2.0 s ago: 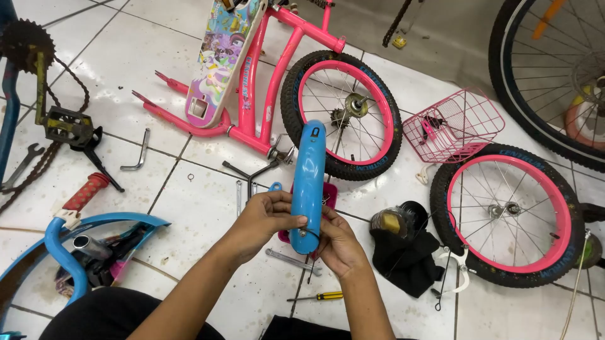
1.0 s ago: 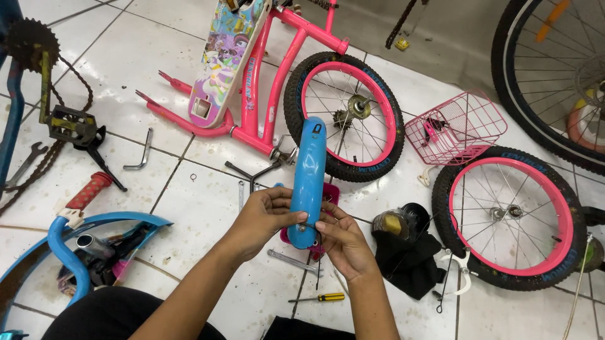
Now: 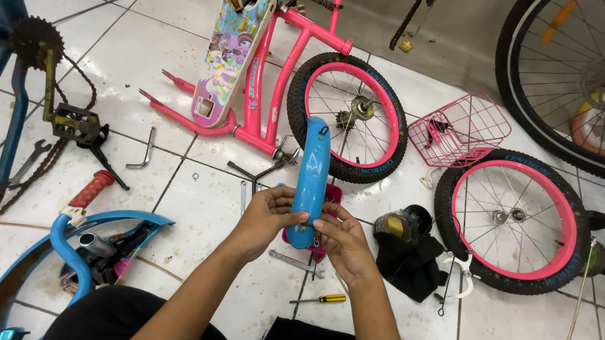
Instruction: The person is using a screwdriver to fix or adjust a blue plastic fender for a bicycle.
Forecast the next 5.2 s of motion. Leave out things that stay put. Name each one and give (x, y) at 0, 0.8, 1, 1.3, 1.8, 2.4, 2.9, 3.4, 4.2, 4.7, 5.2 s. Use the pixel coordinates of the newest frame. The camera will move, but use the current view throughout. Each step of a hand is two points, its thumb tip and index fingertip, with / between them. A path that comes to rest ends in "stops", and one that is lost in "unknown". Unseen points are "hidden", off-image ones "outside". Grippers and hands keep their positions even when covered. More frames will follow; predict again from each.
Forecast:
right hand: (318, 225)/(320, 207) (305, 235)/(318, 205) (304, 235)/(325, 195) (304, 234)/(325, 197) (303, 233)/(321, 201) (306, 231)/(325, 200) stops

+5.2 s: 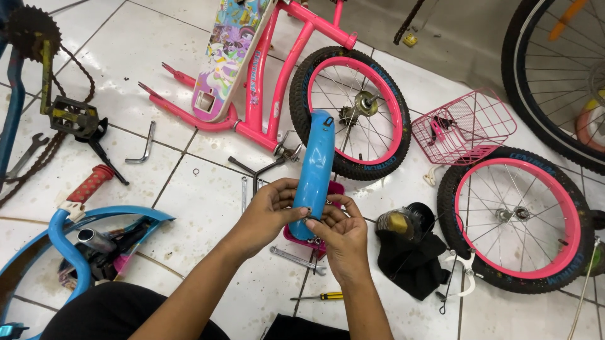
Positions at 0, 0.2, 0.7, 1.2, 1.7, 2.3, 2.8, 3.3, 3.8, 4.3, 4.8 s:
blue plastic bicycle fender: (316, 172) (316, 172) (317, 171) (318, 173) (319, 173) (318, 173) (319, 172) (319, 169) (322, 169) (325, 173) (328, 165)
small thin metal tool: hidden hidden hidden hidden hidden hidden hidden hidden hidden (348, 210) (327, 216)
left hand: (304, 215)/(308, 190) (305, 213)/(309, 189) (305, 214)/(307, 192) (305, 214)/(307, 192) (307, 215)/(309, 192) (307, 215)/(310, 193) (309, 215)/(310, 193) (309, 211)/(310, 189) (312, 210)/(313, 190) (317, 212)/(314, 189) (317, 213)/(318, 190)
right hand: (311, 226)/(328, 197) (311, 226)/(327, 197) (311, 226)/(329, 198) (310, 225)/(329, 198) (311, 226)/(329, 199) (313, 227)/(330, 197) (319, 225)/(332, 194) (339, 226)/(348, 221) (341, 233)/(342, 229) (350, 224)/(348, 215) (326, 225)/(326, 216)

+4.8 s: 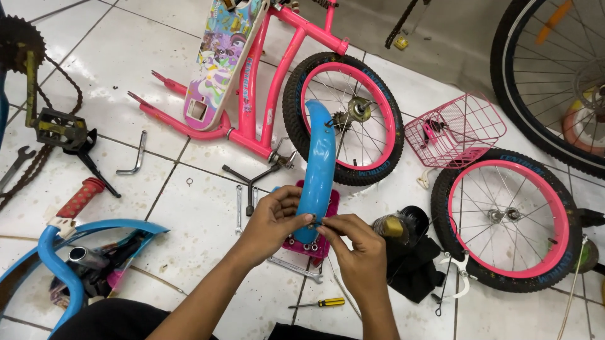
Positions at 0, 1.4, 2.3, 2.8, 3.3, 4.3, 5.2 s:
blue plastic bicycle fender: (320, 172) (327, 167) (326, 162) (325, 163) (324, 163) (331, 164) (325, 160)

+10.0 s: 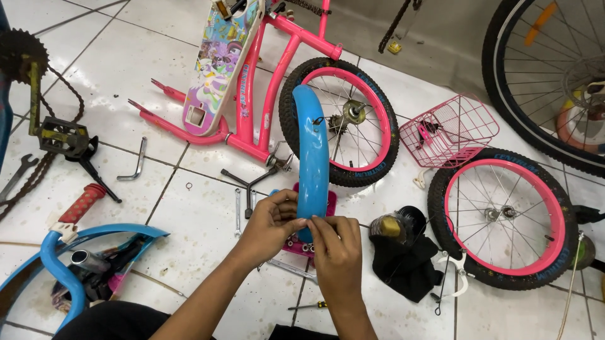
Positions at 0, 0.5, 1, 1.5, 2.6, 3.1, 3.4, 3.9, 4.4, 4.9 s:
blue plastic bicycle fender: (314, 162) (312, 162) (315, 162) (315, 165) (321, 168) (319, 165) (318, 167) (318, 167) (319, 165) (322, 173)
left hand: (305, 225)/(308, 205) (302, 225)/(307, 202) (303, 225)/(309, 204) (303, 225)/(308, 203) (307, 230)/(313, 208) (307, 230)/(312, 206) (308, 231)/(311, 208) (307, 229)/(311, 209) (307, 230)/(312, 208) (311, 241)/(312, 213)
right hand: (309, 227)/(311, 218) (310, 231)/(309, 219) (311, 232)/(313, 218) (311, 231)/(312, 219) (318, 236)/(316, 225) (315, 233)/(317, 223) stops

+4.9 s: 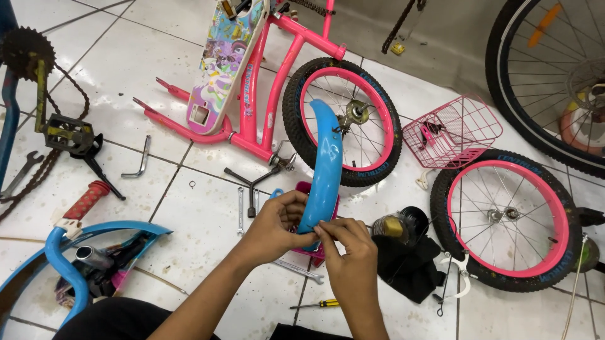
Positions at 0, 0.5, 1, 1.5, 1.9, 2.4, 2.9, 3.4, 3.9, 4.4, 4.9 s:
blue plastic bicycle fender: (327, 173) (325, 183) (327, 185) (333, 186) (332, 179) (332, 177) (331, 171) (330, 163) (327, 168) stops

